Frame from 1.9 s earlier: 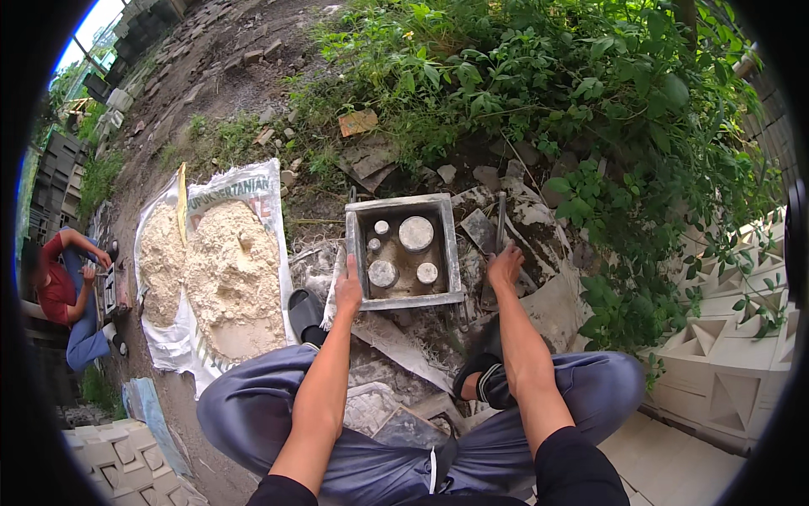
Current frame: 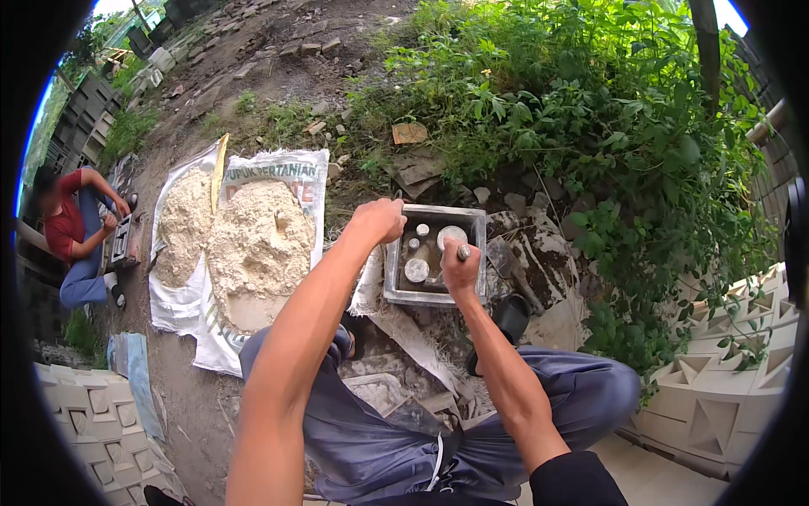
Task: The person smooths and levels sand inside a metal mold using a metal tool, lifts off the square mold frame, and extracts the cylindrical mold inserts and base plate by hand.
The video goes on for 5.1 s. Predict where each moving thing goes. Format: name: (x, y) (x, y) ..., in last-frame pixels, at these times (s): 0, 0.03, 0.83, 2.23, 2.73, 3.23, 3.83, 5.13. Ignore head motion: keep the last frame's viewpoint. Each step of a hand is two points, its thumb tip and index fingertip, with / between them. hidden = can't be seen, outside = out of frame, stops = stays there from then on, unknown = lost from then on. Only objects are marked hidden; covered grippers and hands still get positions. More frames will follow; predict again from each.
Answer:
metal rod tool with flat head: (454, 262) (454, 260) (463, 270) (435, 279) (451, 272) (472, 275) (470, 261) (449, 274)
left hand: (396, 226)/(394, 220) (408, 213)/(405, 206) (417, 306)/(385, 240) (410, 306)/(371, 255) (405, 303)/(383, 249) (401, 304)/(384, 238) stops
right hand: (446, 238)/(447, 258) (448, 235)/(448, 255) (464, 247)/(462, 267) (432, 257)/(434, 279) (452, 249)/(451, 270) (478, 251)/(474, 272) (474, 236)/(471, 260) (448, 255)/(445, 278)

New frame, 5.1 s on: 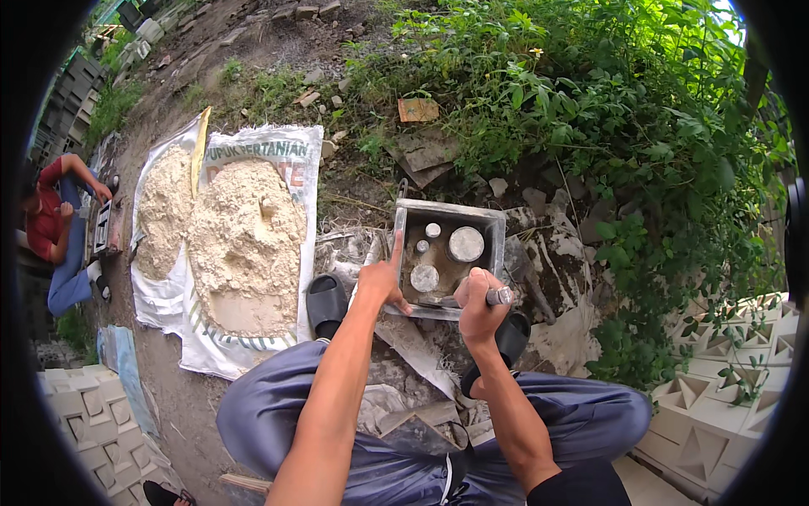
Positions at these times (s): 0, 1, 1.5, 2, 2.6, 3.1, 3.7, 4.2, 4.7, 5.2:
metal rod tool with flat head: (473, 299) (472, 304) (480, 301) (492, 297) (473, 292) (458, 298) (438, 299) (448, 284) (466, 282) (559, 273)
left hand: (406, 312)/(393, 232) (409, 312)/(395, 241) (412, 314)/(395, 240) (407, 315)/(390, 240) (407, 315)/(391, 240) (408, 315)/(395, 240) (406, 313)/(391, 245) (407, 312)/(390, 241) (407, 311)/(389, 239) (407, 308)/(381, 243)
right hand: (471, 274)/(465, 299) (474, 282)/(475, 302) (483, 279)/(480, 300) (496, 272)/(494, 294) (476, 262)/(470, 286) (457, 274)/(455, 296) (434, 275)/(430, 295) (445, 261)/(443, 283) (474, 257)/(467, 279) (608, 240)/(602, 258)

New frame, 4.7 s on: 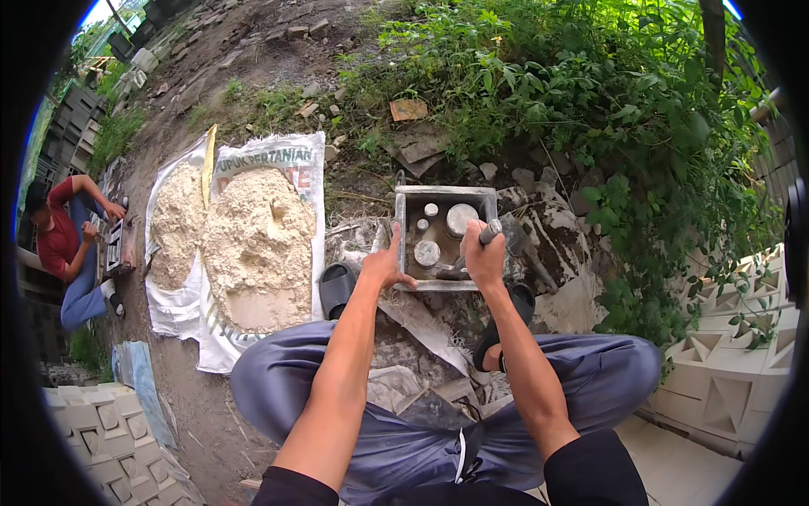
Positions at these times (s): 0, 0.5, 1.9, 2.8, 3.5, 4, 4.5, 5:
metal rod tool with flat head: (470, 252) (556, 236) (496, 277) (542, 295) stops
left hand: (419, 288)/(398, 223) (418, 286)/(391, 227) (453, 268)/(451, 275) (488, 263)/(484, 261) (478, 264)/(477, 261) (485, 262)/(483, 261) (508, 249)/(511, 244) (398, 237)/(391, 239)
right hand: (474, 224)/(470, 246) (594, 197)/(590, 213) (499, 266)/(496, 266) (495, 285)/(502, 276) (489, 283)/(491, 279) (487, 280)/(488, 282) (501, 267)/(497, 271) (484, 245)/(495, 240)

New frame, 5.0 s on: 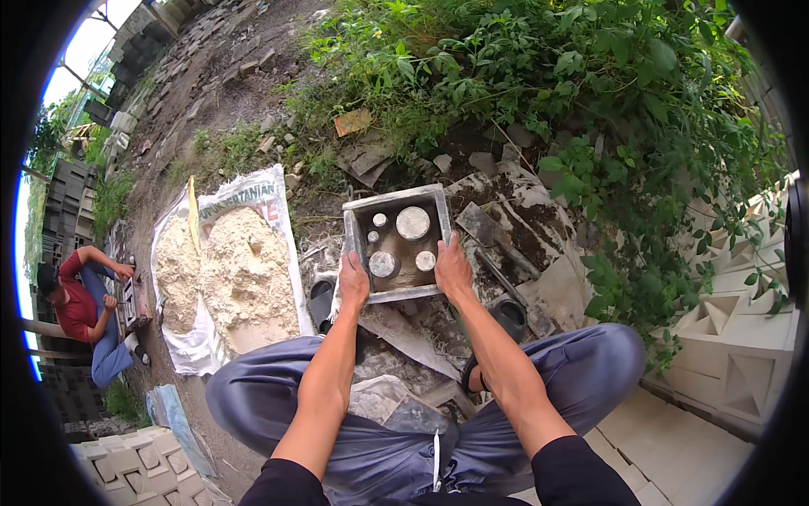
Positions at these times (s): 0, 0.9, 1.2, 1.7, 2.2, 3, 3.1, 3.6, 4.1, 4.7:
metal rod tool with flat head: (502, 278) (502, 278) (524, 270) (425, 228) (400, 240) (384, 252) (390, 261) (407, 279) (392, 251) (402, 271)
left hand: (355, 253)/(353, 255) (349, 256)/(344, 249) (375, 242)/(375, 230) (380, 285)/(364, 237) (384, 303)/(358, 234) stops
right hand: (441, 244)/(455, 235) (504, 277)/(508, 265) (524, 248)/(534, 237) (464, 160)/(463, 204) (412, 212)/(418, 241) (406, 242)/(408, 258) (409, 256)/(413, 272) (438, 250)/(445, 274) (414, 235)/(419, 253) (428, 240)/(437, 267)

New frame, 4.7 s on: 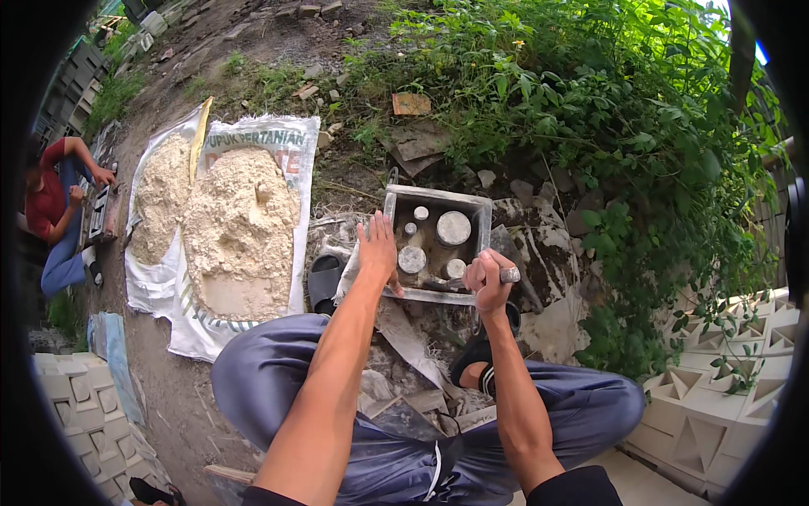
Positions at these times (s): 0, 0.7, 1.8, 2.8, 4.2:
metal rod tool with flat head: (478, 280) (477, 270) (470, 271) (475, 269) (520, 282)
right hand: (485, 253)/(484, 281) (481, 237)/(478, 266) (469, 238)/(468, 266) (477, 236)/(474, 258) (515, 268)/(521, 272)

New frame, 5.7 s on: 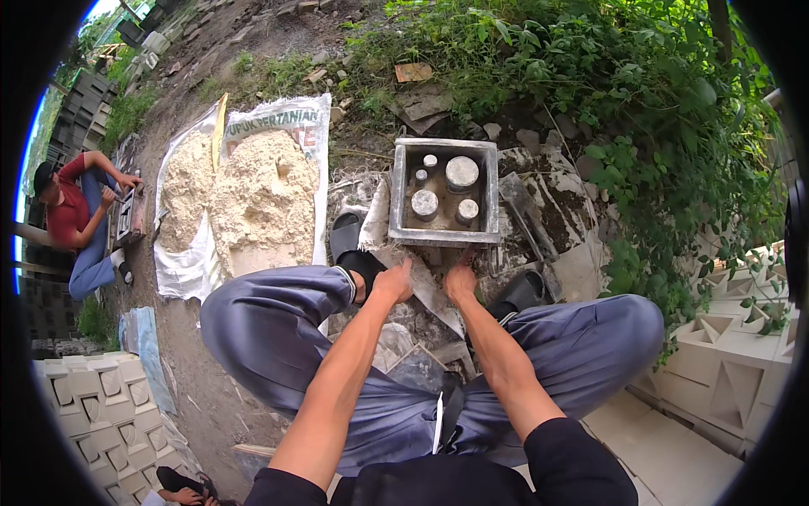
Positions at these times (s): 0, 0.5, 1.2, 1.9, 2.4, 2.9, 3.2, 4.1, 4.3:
metal rod tool with flat head: (533, 240) (533, 240) (533, 240) (533, 240) (533, 240) (533, 240) (533, 240) (561, 206) (559, 168)
left hand: (406, 283)/(405, 264) (404, 284)/(405, 262) (392, 201)/(382, 215) (400, 201)/(392, 205) (400, 205)/(395, 212) (404, 209)/(385, 210) (476, 224)/(480, 208) (406, 217)/(383, 197) (407, 212)/(388, 203)
right hand: (453, 272)/(472, 248) (426, 264)/(429, 261) (489, 264)/(488, 279) (481, 220)/(493, 219) (482, 223)/(489, 213) (483, 223)/(499, 211) (516, 211)/(516, 215) (550, 199)/(555, 200) (550, 149)/(556, 154)

